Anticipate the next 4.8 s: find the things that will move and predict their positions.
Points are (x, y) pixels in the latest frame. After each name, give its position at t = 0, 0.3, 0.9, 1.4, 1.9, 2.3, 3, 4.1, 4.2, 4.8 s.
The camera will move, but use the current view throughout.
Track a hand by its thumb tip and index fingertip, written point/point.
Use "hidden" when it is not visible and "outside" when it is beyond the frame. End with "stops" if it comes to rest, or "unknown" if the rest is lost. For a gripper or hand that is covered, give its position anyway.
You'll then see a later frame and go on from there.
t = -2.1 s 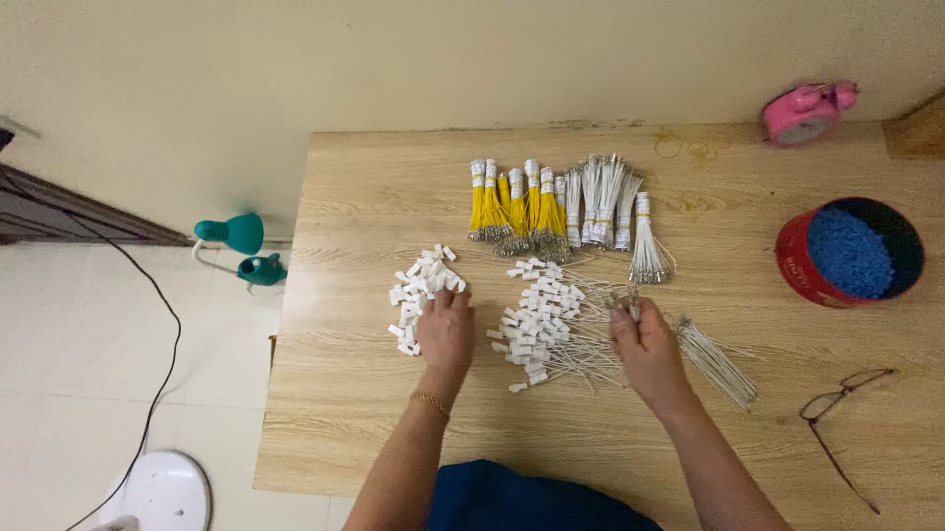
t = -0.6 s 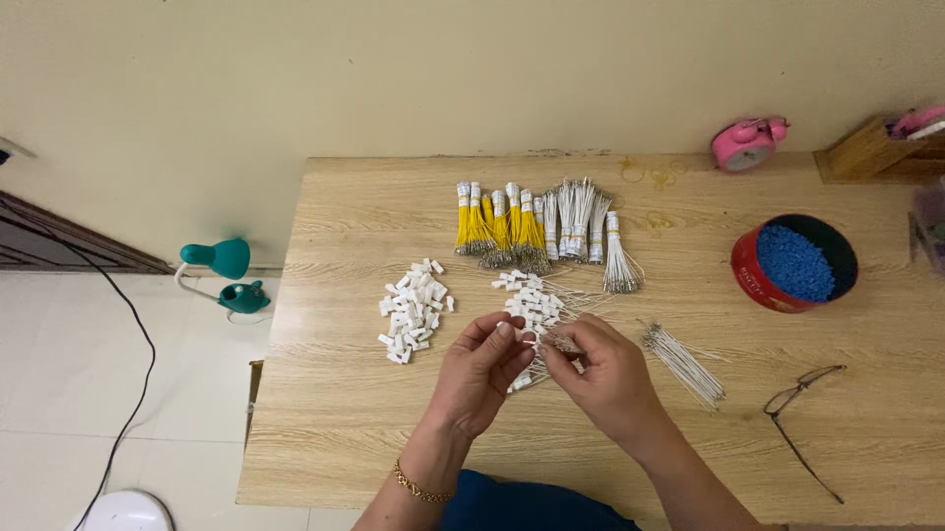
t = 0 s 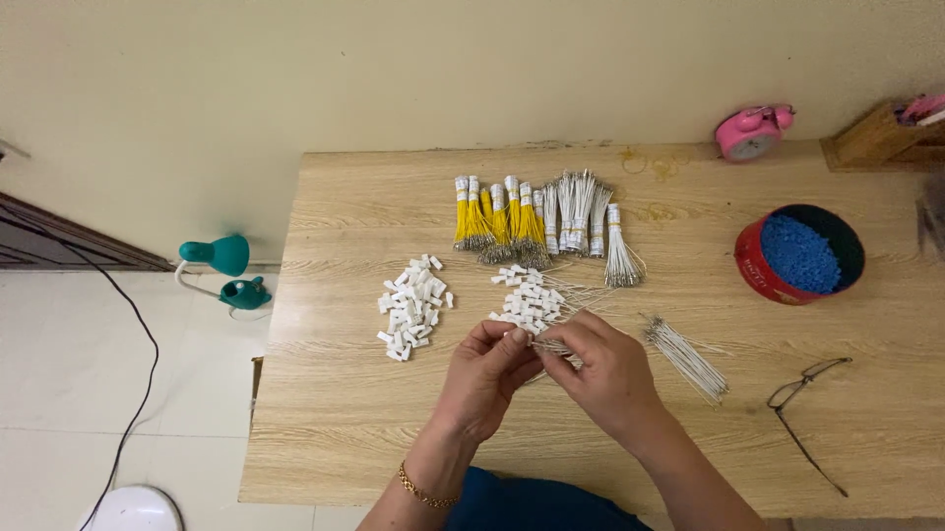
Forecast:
bunch of white wires with metal terminals: (557, 347) (559, 338) (537, 345) (558, 319) (560, 320) (560, 341) (578, 338) (548, 333) stops
small white plastic connector: hidden hidden hidden hidden (517, 314) (531, 334) (518, 328) (520, 327) (516, 332) hidden
left hand: (515, 333)/(517, 332) (509, 330)/(512, 333) (513, 340)/(511, 342) (456, 306)/(448, 300) (512, 319)/(517, 307) (532, 339)/(537, 339) (514, 333)/(515, 305) (515, 332)/(519, 324) (518, 334)/(520, 326) (444, 329)/(437, 315)
right hand: (540, 354)/(549, 337) (546, 349)/(550, 338) (534, 354)/(538, 348) (553, 327)/(549, 327) (544, 327)/(547, 334) (543, 347)/(543, 348) (557, 347)/(555, 344) (539, 344)/(548, 342) (540, 345)/(549, 338) (546, 336)/(544, 335)

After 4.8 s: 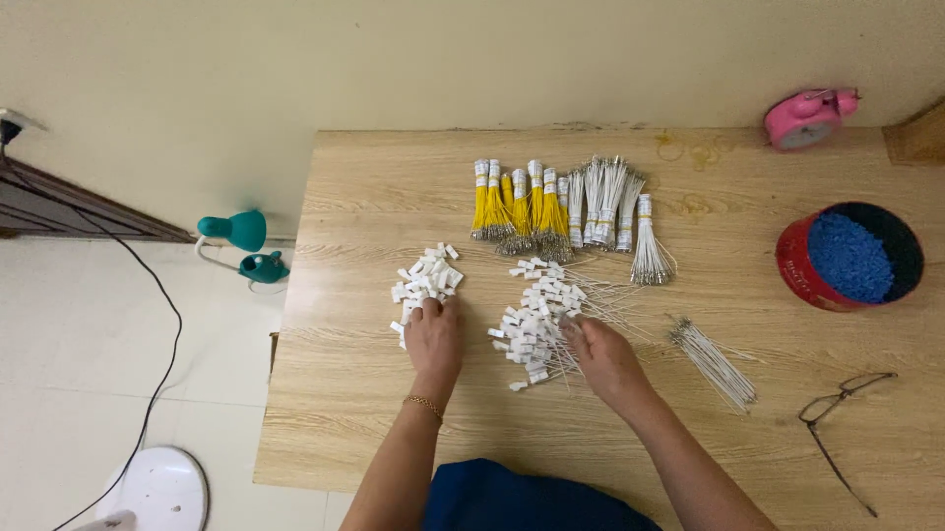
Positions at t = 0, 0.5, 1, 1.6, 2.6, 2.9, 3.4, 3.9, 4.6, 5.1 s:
bunch of white wires with metal terminals: (569, 324) (583, 316) (585, 331) (597, 334) (588, 329) (573, 336) (560, 340) (578, 319) (585, 333) (587, 335)
left hand: (459, 315)/(453, 300) (475, 339)/(488, 328) (546, 330)/(551, 327) (531, 330)/(541, 312) (525, 327)/(536, 315) (528, 332)/(540, 322) (455, 315)/(456, 304) (474, 321)/(470, 315) (544, 332)/(552, 333) (522, 319)/(535, 305)
right hand: (567, 329)/(564, 327) (574, 324)/(569, 330) (569, 339)/(571, 334) (575, 341)/(576, 332) (574, 338)/(579, 330) (564, 346)/(568, 341) (558, 345)/(554, 342) (569, 330)/(573, 320) (564, 343)/(564, 340) (566, 346)/(571, 346)

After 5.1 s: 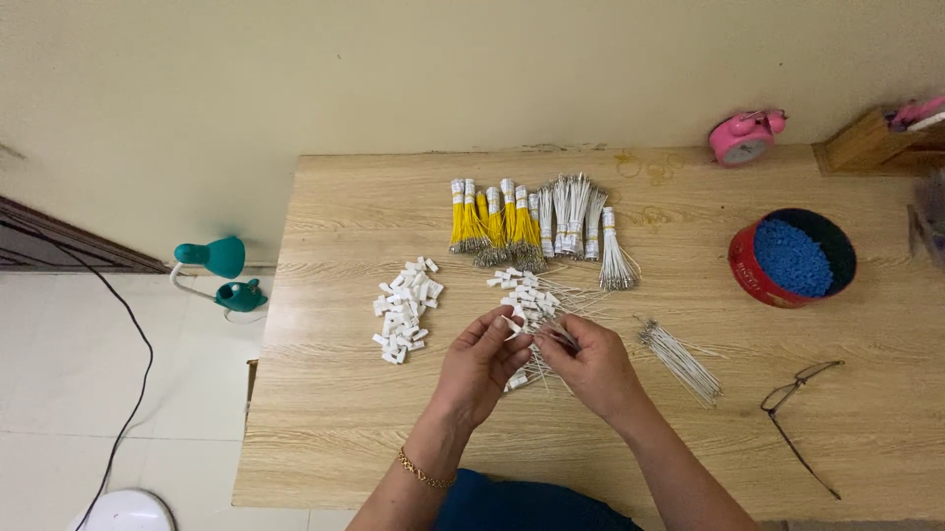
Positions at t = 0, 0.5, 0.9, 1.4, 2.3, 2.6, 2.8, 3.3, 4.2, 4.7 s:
bunch of white wires with metal terminals: (558, 333) (552, 332) (546, 331) (534, 342) (556, 335) (558, 338) (558, 333) (554, 336) (530, 339) (552, 323)
small white plastic connector: hidden hidden hidden hidden hidden (498, 329) (513, 333) (516, 336) (514, 344) hidden
left hand: (498, 321)/(510, 309) (499, 318)/(508, 322) (503, 322)/(512, 330) (481, 316)/(468, 310) (456, 352)/(454, 348) (493, 335)/(494, 326) (501, 339)/(507, 327) (504, 339)/(513, 329) (504, 344)/(509, 339) (417, 346)/(415, 327)
right hand: (540, 343)/(544, 345) (538, 341)/(545, 336) (534, 344)/(539, 339) (529, 348)/(533, 354) (538, 346)/(538, 340) (536, 343)/(535, 338) (543, 339)/(545, 331) (542, 347)/(545, 345) (527, 353)/(531, 359) (548, 331)/(549, 317)

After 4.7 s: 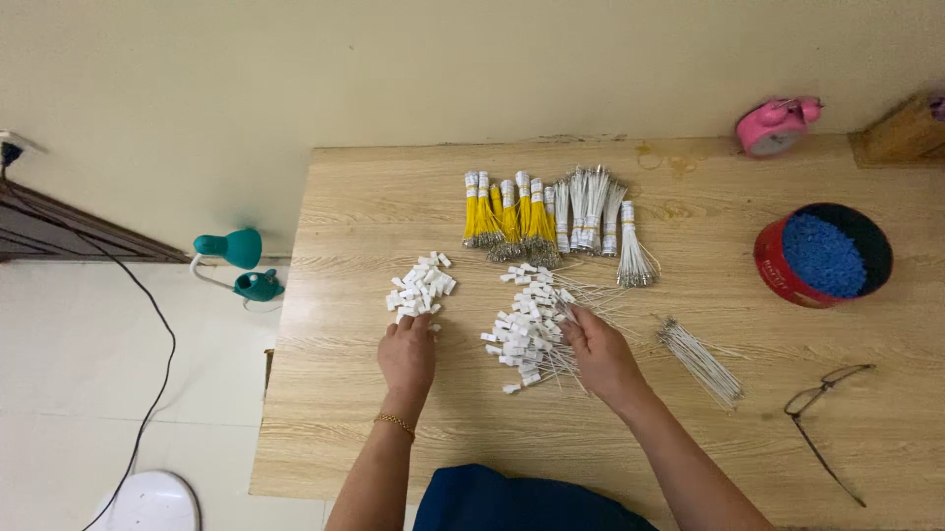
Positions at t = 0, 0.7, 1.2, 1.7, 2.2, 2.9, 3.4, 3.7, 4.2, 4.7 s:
bunch of white wires with metal terminals: (569, 314) (568, 321) (571, 324) (572, 328) (570, 325) (606, 309) (577, 325) (567, 332) (563, 329) (557, 334)
small white plastic connector: hidden (533, 323) (540, 326) (532, 327) (536, 326) (518, 346) hidden hidden hidden hidden
small white plastic connector: hidden hidden hidden hidden hidden hidden hidden hidden (503, 314) (522, 318)
left hand: (430, 336)/(428, 317) (525, 329)/(529, 320) (532, 331)/(536, 326) (518, 329)/(526, 318) (521, 329)/(528, 320) (522, 345)/(521, 337) (433, 335)/(418, 326) (432, 333)/(434, 326) (495, 313)/(496, 297) (502, 309)/(510, 314)
right hand: (564, 323)/(565, 309) (553, 331)/(552, 329) (551, 334)/(554, 338) (553, 336)/(559, 331) (553, 332)/(561, 337) (601, 315)/(591, 315) (557, 334)/(557, 332) (548, 340)/(548, 339) (543, 338)/(540, 333) (546, 343)/(550, 328)

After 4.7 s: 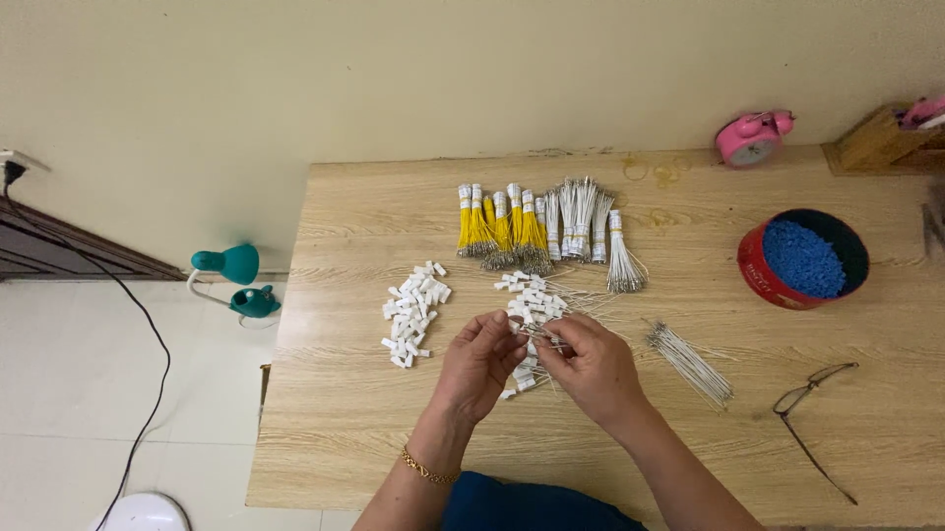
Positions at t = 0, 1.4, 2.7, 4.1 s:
small white plastic connector: (515, 324) (522, 342) hidden hidden
left hand: (496, 316)/(504, 321) (510, 337)/(515, 342) (424, 353)/(410, 344) (504, 328)/(508, 310)

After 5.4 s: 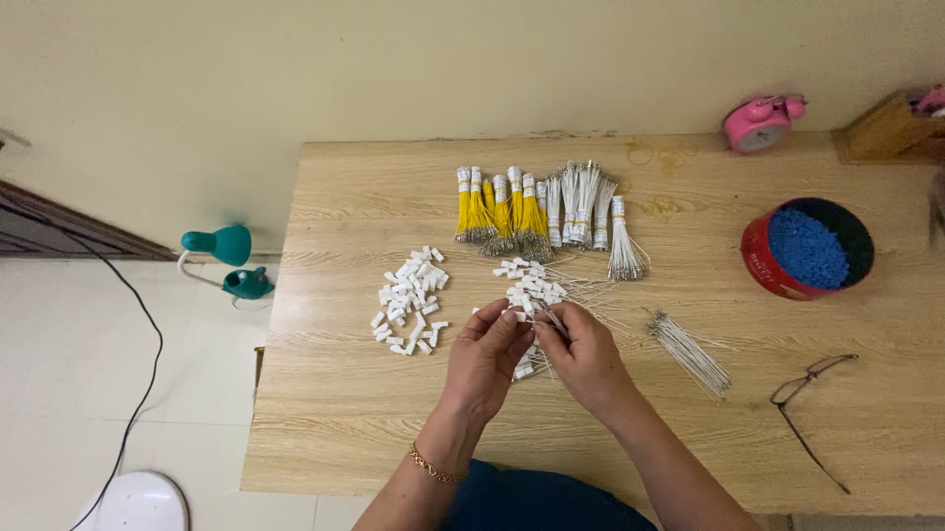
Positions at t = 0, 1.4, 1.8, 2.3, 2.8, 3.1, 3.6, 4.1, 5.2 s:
bunch of white wires with metal terminals: (554, 322) (571, 314) (572, 317) (570, 319) (563, 321) (562, 322) (551, 325) (539, 335) (570, 325)
small white plastic connector: hidden (529, 307) (540, 316) (525, 309) (526, 314) (526, 316) (530, 322) (511, 336) hidden
left hand: (506, 317)/(506, 305) (519, 315)/(523, 305) (533, 320)/(534, 319) (516, 312)/(518, 306) (512, 313)/(519, 311) (512, 314)/(520, 314) (518, 321)/(522, 321) (505, 335)/(496, 320) (513, 325)/(518, 309)
right hand: (539, 327)/(542, 320) (553, 320)/(550, 314) (553, 323)/(549, 316) (550, 323)/(550, 319) (545, 327)/(549, 320) (548, 330)/(555, 328) (542, 335)/(551, 329) (537, 341)/(535, 340) (551, 330)/(550, 324)

